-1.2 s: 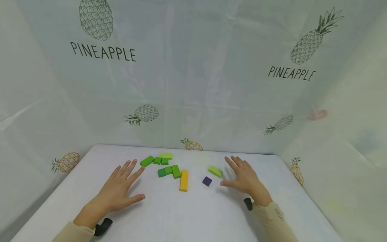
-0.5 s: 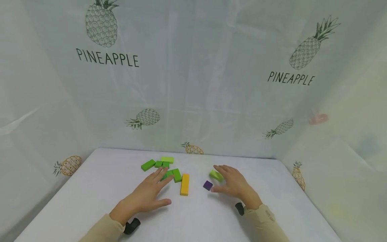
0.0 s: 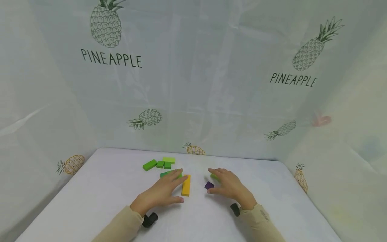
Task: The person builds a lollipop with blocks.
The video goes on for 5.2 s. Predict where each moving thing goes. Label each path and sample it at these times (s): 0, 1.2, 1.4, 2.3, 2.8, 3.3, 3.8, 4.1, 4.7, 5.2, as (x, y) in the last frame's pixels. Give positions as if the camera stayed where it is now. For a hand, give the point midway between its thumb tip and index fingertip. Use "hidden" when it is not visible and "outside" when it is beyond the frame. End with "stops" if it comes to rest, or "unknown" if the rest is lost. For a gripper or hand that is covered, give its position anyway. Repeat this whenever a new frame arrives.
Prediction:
long yellow block: (187, 186) (187, 185) (187, 187) (185, 201) (184, 208) (184, 211) (185, 215) stops
small purple block: (209, 186) (209, 185) (209, 185) (206, 185) (200, 184) (194, 187) (189, 192) (187, 194) stops
left hand: (185, 190) (187, 192) (187, 194) (185, 212) (184, 218) (184, 222) (185, 227) stops
right hand: (209, 183) (211, 189) (211, 189) (207, 189) (201, 188) (194, 190) (189, 194) (187, 197) (185, 199) (185, 199)

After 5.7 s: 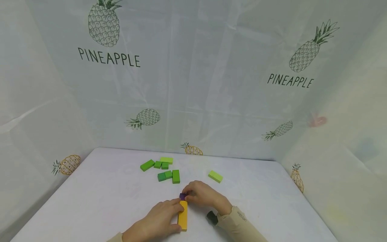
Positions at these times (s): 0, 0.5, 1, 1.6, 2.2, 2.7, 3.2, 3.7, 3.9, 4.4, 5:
left hand: (184, 226) (184, 226) (184, 226) (183, 224) (184, 225) (184, 226) (184, 226) (182, 224) (178, 215) (176, 186) (177, 182)
right hand: (183, 200) (185, 204) (185, 213) (183, 217) stops

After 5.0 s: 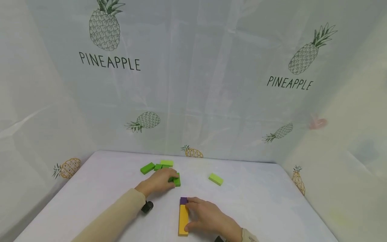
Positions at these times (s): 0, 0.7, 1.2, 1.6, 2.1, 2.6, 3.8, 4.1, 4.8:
green rectangular block: (177, 180) (181, 188) (181, 188) (183, 192) (186, 193) stops
left hand: (177, 185) (181, 191) (180, 191) (181, 194) (184, 196) (185, 197) (184, 197) (179, 186) (171, 181)

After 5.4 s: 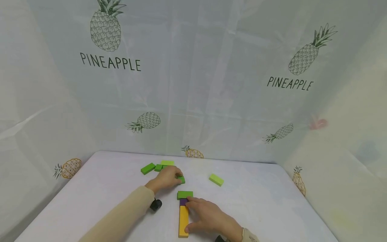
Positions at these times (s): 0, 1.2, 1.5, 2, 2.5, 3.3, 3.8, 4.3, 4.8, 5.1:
small green block: (181, 179) (189, 188) stops
small dark green block: (161, 179) (161, 179) (161, 179) (161, 179) (161, 179) (161, 179) (162, 179) (165, 180) (178, 184) (181, 186)
left hand: (182, 182) (191, 191) (191, 191) (191, 189) (177, 184) (160, 183) (160, 183) (165, 183) (177, 186) (181, 187)

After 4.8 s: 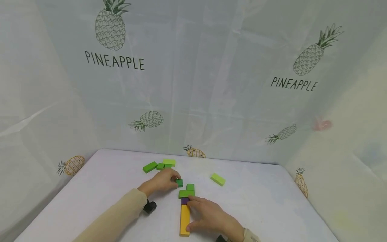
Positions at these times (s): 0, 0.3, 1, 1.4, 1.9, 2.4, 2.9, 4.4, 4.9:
left hand: (179, 185) (183, 187) (184, 189) (184, 189) (180, 185) (158, 172) (147, 167) (149, 170) (147, 175)

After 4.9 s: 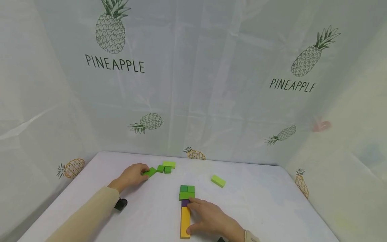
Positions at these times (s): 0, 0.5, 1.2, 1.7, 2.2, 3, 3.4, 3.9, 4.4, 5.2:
green rectangular block: (149, 173) (154, 181) (168, 184) (167, 185) (172, 184) (176, 184) stops
left hand: (147, 177) (152, 186) (169, 190) (169, 191) (175, 189) (178, 190) stops

